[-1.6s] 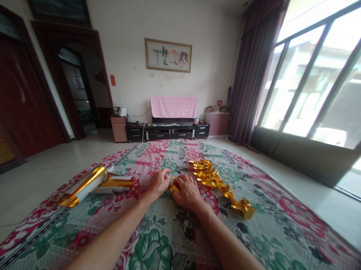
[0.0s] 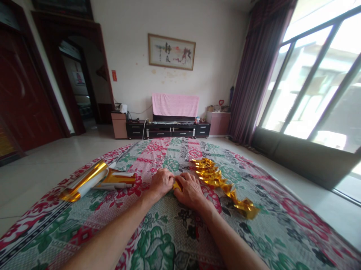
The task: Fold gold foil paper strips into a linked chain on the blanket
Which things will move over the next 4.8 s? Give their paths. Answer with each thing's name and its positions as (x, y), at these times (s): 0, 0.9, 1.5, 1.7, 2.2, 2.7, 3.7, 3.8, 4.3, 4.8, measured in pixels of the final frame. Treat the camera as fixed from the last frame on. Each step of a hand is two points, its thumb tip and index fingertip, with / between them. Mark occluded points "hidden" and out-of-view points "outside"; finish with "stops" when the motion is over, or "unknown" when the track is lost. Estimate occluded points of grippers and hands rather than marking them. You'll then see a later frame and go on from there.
left hand: (172, 178)/(174, 179) (172, 178)/(174, 180) (172, 178)/(175, 179) (171, 178)/(174, 182) (167, 180)/(175, 184) (164, 181)/(175, 183) stops

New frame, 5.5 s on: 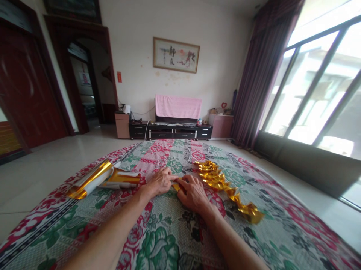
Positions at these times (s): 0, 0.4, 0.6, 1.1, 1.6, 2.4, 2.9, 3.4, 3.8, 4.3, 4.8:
left hand: (169, 181)/(176, 180) (165, 182)/(177, 179) (165, 181)/(176, 183) (164, 181)/(175, 179) (173, 186)/(175, 186) (168, 177)/(173, 177) (172, 180)/(165, 187) (171, 181)/(167, 187) (171, 185)/(169, 187) (171, 190)/(169, 187) (171, 190)/(170, 187)
right hand: (180, 191)/(176, 182) (180, 191)/(176, 181) (180, 190)/(175, 181) (180, 190)/(176, 182) (180, 189)/(178, 183) (183, 187)/(181, 185) (179, 187)/(179, 188) (179, 191)/(174, 191) stops

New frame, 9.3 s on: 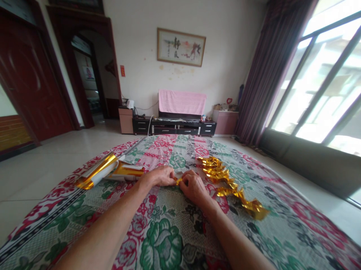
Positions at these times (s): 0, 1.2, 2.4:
left hand: (174, 183)/(173, 181) (174, 184)/(172, 182) (172, 174)/(176, 175)
right hand: (183, 182)/(184, 186) (183, 181)/(180, 185) (184, 181)/(181, 177)

